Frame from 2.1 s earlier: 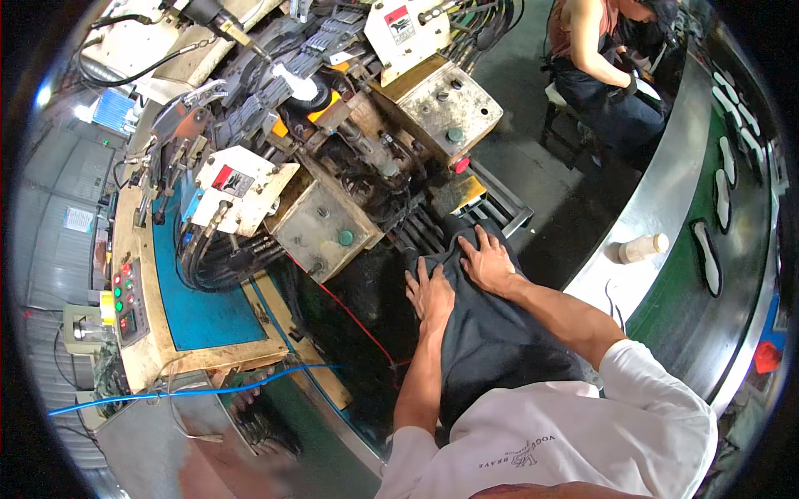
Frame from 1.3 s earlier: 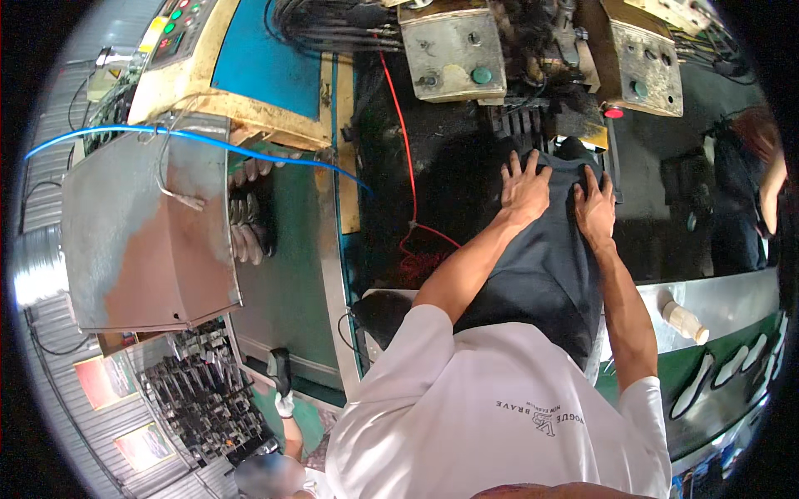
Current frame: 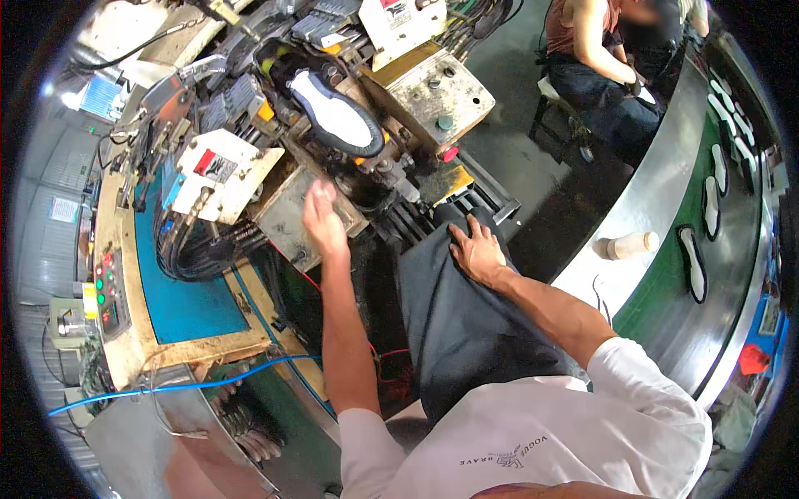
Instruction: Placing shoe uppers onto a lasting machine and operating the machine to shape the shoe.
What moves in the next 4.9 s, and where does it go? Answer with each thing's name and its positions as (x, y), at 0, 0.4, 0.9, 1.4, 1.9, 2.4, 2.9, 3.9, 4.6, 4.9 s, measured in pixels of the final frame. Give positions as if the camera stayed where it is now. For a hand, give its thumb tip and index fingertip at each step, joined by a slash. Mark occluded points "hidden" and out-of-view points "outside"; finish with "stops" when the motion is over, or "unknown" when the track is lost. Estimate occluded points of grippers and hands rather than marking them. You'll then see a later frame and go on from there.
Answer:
black shoe on last with white insole: (335, 115) (329, 119) (448, 271) (468, 346) (475, 346) (481, 343) (483, 331) (459, 303) (464, 302) (437, 319)
metal lasting pliers: (601, 297) (601, 297) (601, 297) (601, 297) (601, 297) (601, 297) (601, 297) (533, 231) (460, 213) (439, 256)
left hand: (316, 190)/(320, 182) (309, 110)/(318, 110) (433, 272)/(403, 242) (422, 304)/(422, 281) (430, 294)/(442, 287) (441, 295)/(451, 273) (469, 311)/(443, 271) (467, 321)/(444, 295) (479, 312)/(448, 284) (445, 330)/(430, 306)
right hand: (454, 248)/(453, 225) (450, 253)/(450, 230) (423, 245)/(419, 193) (443, 330)/(441, 279) (447, 332)/(442, 280) (452, 305)/(440, 278) (466, 287)/(453, 267) (531, 252)/(529, 241) (466, 221)/(457, 202) (474, 262)/(471, 251)

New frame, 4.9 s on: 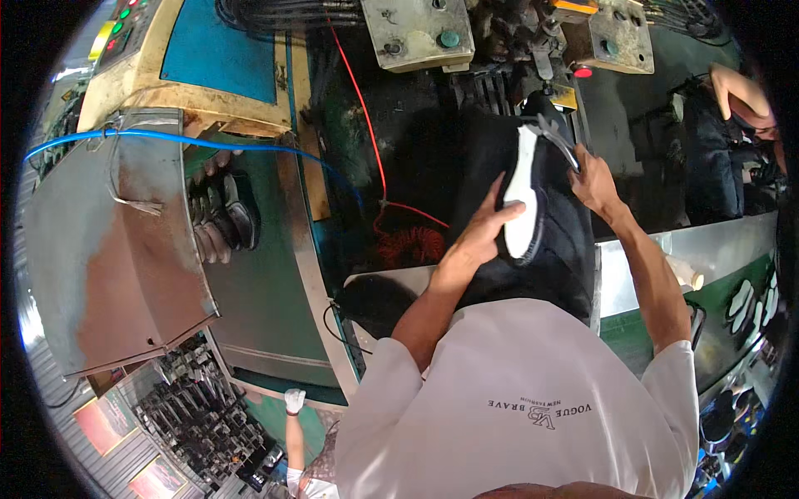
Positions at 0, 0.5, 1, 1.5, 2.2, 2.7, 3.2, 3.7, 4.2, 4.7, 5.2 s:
black shoe on last with white insole: (523, 192) (272, 195) (254, 196) hidden hidden hidden hidden hidden hidden hidden hidden
black shoe on last with white insole: (738, 299) (738, 299) (738, 299) (738, 299) (738, 299) (708, 363) (681, 361) (591, 216) (556, 201) (485, 164) (567, 157)
metal lasting pliers: (556, 140) (590, 163) (575, 155) (622, 219) (622, 293) stops
left hand: (522, 208)/(510, 177) (294, 209)/(262, 187) (293, 218)/(288, 201) (547, 190)/(549, 176) (510, 171)/(517, 155) (509, 169)/(514, 157) (620, 234)/(630, 223) (605, 267)/(628, 196) (580, 238)/(601, 196) (484, 144)/(489, 104) (485, 129)/(478, 116)
right hand: (572, 171)/(577, 160) (590, 193)/(594, 182) (578, 181)/(585, 177) (608, 237)/(615, 229) (642, 351)/(659, 349) (647, 336)/(666, 343) (618, 336)/(623, 330) (589, 226)/(638, 190) (554, 213)/(596, 172) (500, 208)/(532, 140) (541, 222)/(547, 181)

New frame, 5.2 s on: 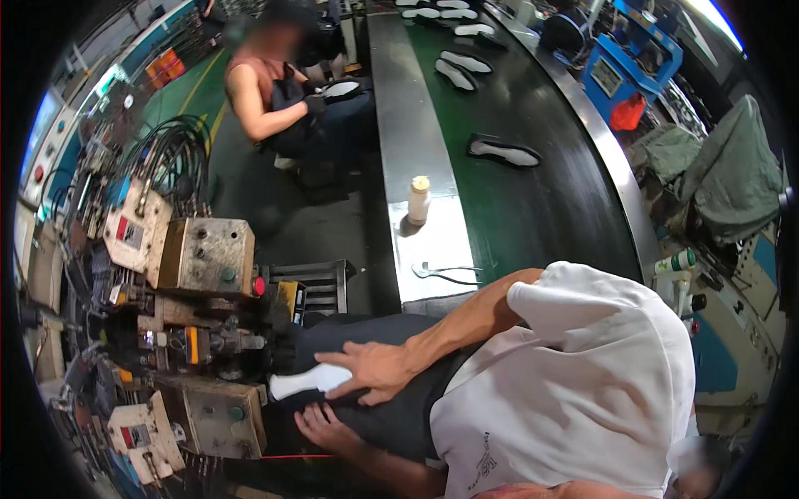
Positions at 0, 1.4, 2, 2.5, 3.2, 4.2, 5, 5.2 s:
black shoe on last with white insole: (312, 382) (147, 348) (116, 339) (103, 334) (113, 343) stops
left hand: (306, 416)/(299, 410) (330, 388)/(324, 383) (333, 394)/(326, 387) (332, 392)/(324, 384) (312, 404)/(304, 395) (190, 478)/(185, 487) stops
right hand: (367, 402)/(332, 401) (198, 369)/(162, 363) (142, 360)/(120, 354) (125, 364)/(113, 356) (305, 358)/(304, 349) (304, 348)/(307, 340) stops

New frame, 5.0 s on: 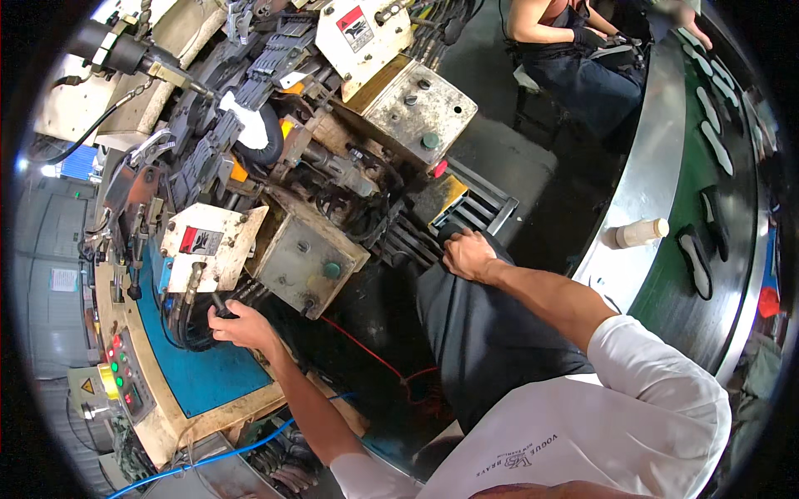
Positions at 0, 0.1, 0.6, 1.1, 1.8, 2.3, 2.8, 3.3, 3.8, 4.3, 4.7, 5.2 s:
black shoe on last with white insole: (253, 127) (253, 127) (253, 127) (253, 127) (253, 127) (302, 187) (369, 420) (358, 498) (358, 497) (348, 498) stops
left hand: (226, 301)/(212, 308) (228, 301)/(214, 308) (227, 299)/(212, 308) (229, 298)/(213, 305) (278, 226)/(286, 215) (295, 198)/(286, 176) (381, 411)/(363, 406) (376, 491)/(353, 482) (377, 493)/(355, 484) (446, 336)/(440, 326) (547, 306)/(551, 295) (541, 304)/(549, 293)
right hand: (446, 258)/(454, 252) (446, 259)/(454, 252) (443, 260)/(451, 254) (447, 258)/(453, 254) (446, 259)/(452, 252) (448, 254)/(456, 244) (463, 241)/(460, 232) (473, 241)/(462, 227) (491, 240)/(482, 223) (545, 285)/(538, 272) (650, 332)/(660, 319) (683, 297)/(698, 271)

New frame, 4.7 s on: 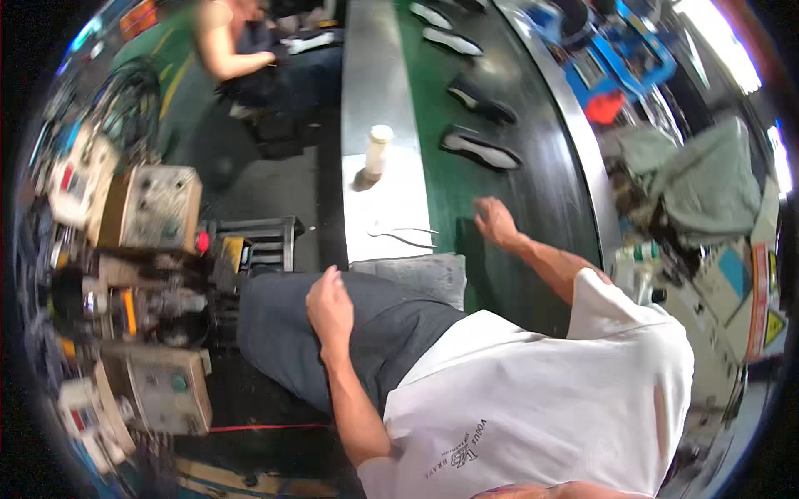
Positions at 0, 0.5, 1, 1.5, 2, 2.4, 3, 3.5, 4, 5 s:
black shoe on last with white insole: (481, 148) (474, 146) (475, 210) (346, 265) (290, 335) (293, 333) (260, 357) (265, 358) (84, 296) (79, 303)
left hand: (336, 282)/(334, 270) (335, 284)/(335, 270) (342, 271)/(338, 261) (277, 251)/(265, 233) (323, 345)/(251, 319) (315, 342)/(271, 318) (211, 364)/(196, 356) (232, 376)/(232, 369) (260, 336)/(252, 332) (263, 345)/(257, 340)
right hand: (476, 217)/(475, 200) (489, 166)/(487, 136) (474, 219)/(483, 196) (364, 289)/(336, 237) (319, 327)/(274, 288) (318, 333)/(279, 288) (281, 372)/(242, 320) (320, 363)/(286, 372) (130, 318)/(99, 315) (115, 328)/(86, 324)

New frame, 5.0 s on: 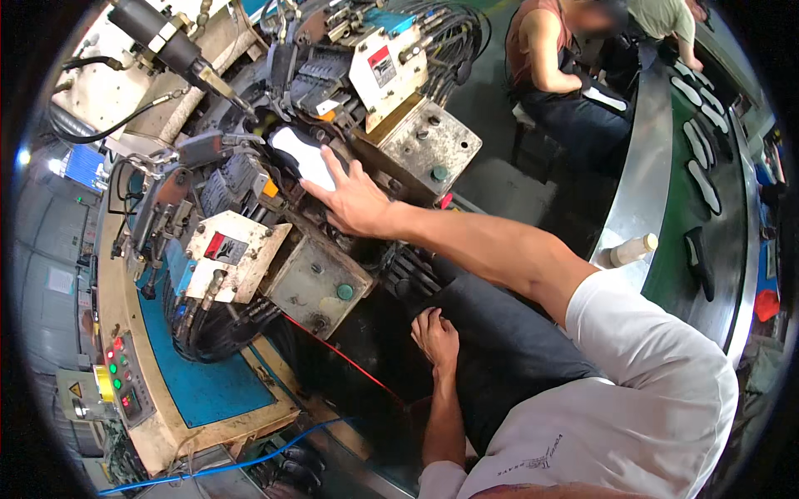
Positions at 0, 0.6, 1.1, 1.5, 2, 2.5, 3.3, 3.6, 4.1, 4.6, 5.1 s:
black shoe on last with white insole: (303, 158) (277, 141) hidden hidden hidden (292, 147) stops
black shoe on last with white insole: (699, 262) (699, 262) (699, 262) (699, 262) (698, 264) (697, 266) (665, 339) (599, 334) (511, 363) (515, 359) (528, 355)
left hand: (441, 319)/(439, 311) (441, 320)/(439, 310) (446, 312)/(443, 305) (453, 310)/(450, 303) (454, 317)/(450, 309) (428, 326)/(428, 315) (498, 305)/(500, 292) (561, 282)/(560, 274) (459, 327)/(457, 315) (468, 349)/(470, 308) (505, 328)/(486, 308)
right hand: (334, 209)/(304, 182) (291, 178)/(267, 159) (347, 206)/(313, 192) (608, 306)/(615, 316) (662, 359)/(664, 361) (696, 295)/(710, 274) (660, 359)/(658, 353) (611, 377)/(627, 334) (522, 383)/(519, 339) (530, 369)/(517, 329) (520, 331)/(514, 310)

